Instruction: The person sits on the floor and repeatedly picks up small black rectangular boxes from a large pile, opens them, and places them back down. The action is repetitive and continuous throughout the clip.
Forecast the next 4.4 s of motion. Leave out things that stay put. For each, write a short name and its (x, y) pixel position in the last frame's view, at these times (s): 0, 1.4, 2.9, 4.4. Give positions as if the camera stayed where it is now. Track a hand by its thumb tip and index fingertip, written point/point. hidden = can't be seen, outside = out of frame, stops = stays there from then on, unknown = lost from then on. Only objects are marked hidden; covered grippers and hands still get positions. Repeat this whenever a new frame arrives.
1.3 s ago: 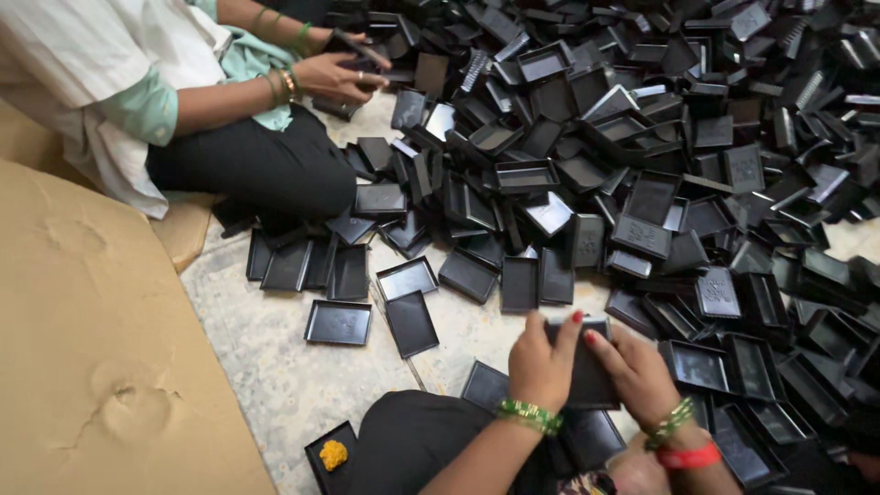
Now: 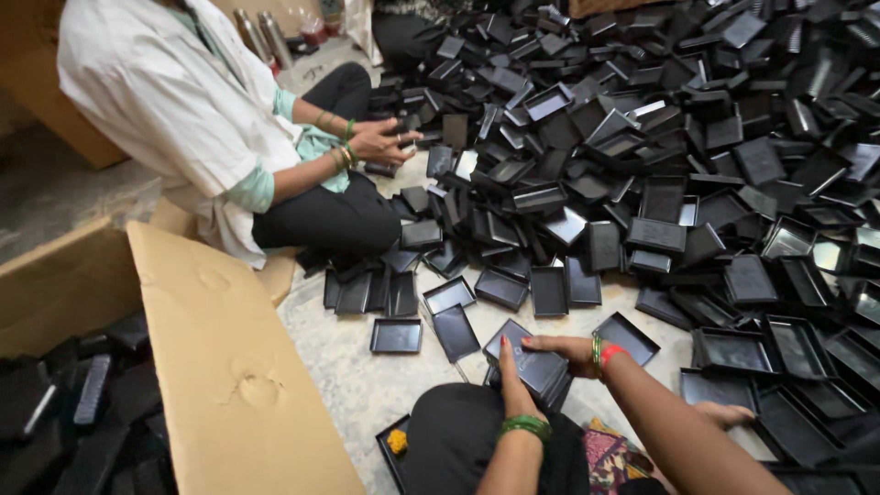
left hand: (500, 338)/(524, 334) outside (557, 322)/(549, 314) (558, 304)/(557, 301)
right hand: (505, 332)/(494, 343) (227, 441)/(213, 385) (565, 323)/(577, 325) (571, 339)/(579, 297)

